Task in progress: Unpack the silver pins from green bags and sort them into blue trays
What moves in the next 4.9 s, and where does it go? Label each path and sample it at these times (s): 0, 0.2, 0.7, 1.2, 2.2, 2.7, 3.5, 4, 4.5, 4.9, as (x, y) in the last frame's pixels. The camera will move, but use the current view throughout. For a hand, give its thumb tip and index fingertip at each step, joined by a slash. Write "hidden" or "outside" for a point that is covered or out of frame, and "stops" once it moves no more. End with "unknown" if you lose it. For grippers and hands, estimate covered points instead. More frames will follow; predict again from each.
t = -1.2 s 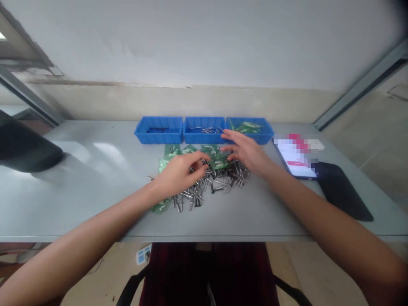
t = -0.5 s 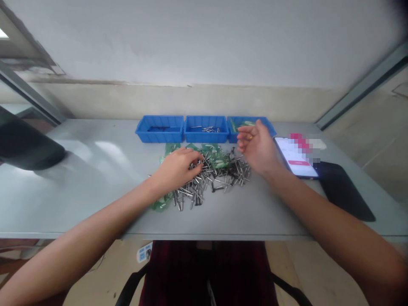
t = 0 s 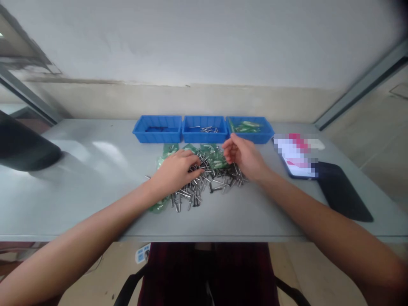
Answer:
left hand: (202, 170)/(199, 167) (202, 170)/(204, 167) (200, 167)/(202, 165) (199, 161)/(205, 161) (206, 169)/(211, 147) (210, 173)/(210, 149) (212, 175)/(210, 151) (210, 172)/(211, 151) (207, 171)/(214, 152) (206, 171)/(214, 151)
right hand: (231, 133)/(224, 147) (231, 133)/(223, 149) (227, 136)/(221, 151) (212, 165)/(205, 155) (211, 160)/(209, 164) (210, 166)/(209, 173) (210, 166)/(211, 176) (211, 163)/(208, 169) (210, 165)/(206, 168) (210, 166)/(207, 171)

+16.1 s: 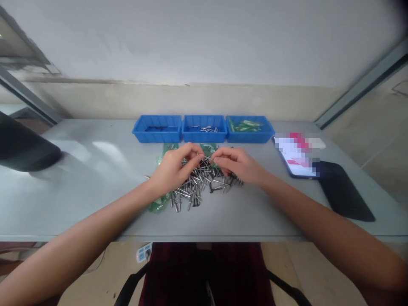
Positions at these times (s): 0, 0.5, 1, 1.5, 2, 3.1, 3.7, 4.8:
left hand: (201, 156)/(201, 158) (200, 157)/(199, 159) (200, 157)/(201, 155) (204, 170)/(206, 167) (204, 170)/(205, 169) (204, 177)/(203, 172) (203, 172)/(203, 172) (193, 176)/(194, 176)
right hand: (213, 160)/(212, 165) (216, 152)/(215, 155) (220, 149)/(217, 155) (231, 135)/(221, 130) (235, 131)/(222, 124) (214, 167)/(208, 167) (214, 169)/(208, 169) (214, 169)/(209, 171)

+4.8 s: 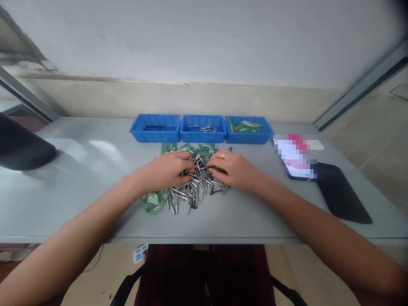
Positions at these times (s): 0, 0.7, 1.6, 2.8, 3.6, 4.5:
left hand: (191, 177)/(192, 177) (193, 175)/(189, 178) (189, 181)/(186, 182) (191, 175)/(194, 176) (189, 167)/(192, 170) (189, 161)/(187, 165)

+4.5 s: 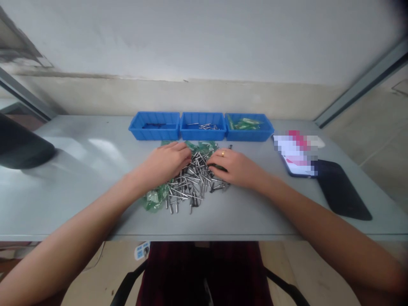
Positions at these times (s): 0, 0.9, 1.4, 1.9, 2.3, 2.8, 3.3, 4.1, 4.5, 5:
small black screw: hidden (199, 157) (203, 158) (204, 157) (208, 160) (209, 171) (209, 166) (207, 165) (207, 161) (208, 160)
left hand: (188, 159)/(187, 163) (201, 161)/(197, 156) (203, 160)/(205, 157) (204, 161)/(207, 155) (211, 169)/(212, 158) (214, 180)/(215, 174) (211, 174)/(213, 164) (206, 171)/(209, 161) (206, 166)/(206, 157) (205, 165)/(205, 159)
right hand: (212, 168)/(208, 169) (216, 161)/(211, 160) (217, 160)/(213, 160) (215, 162)/(214, 161) (212, 167)/(207, 155) (209, 179)/(205, 164) (217, 166)/(207, 162) (213, 163)/(211, 166) (213, 161)/(217, 168) (212, 164)/(214, 168)

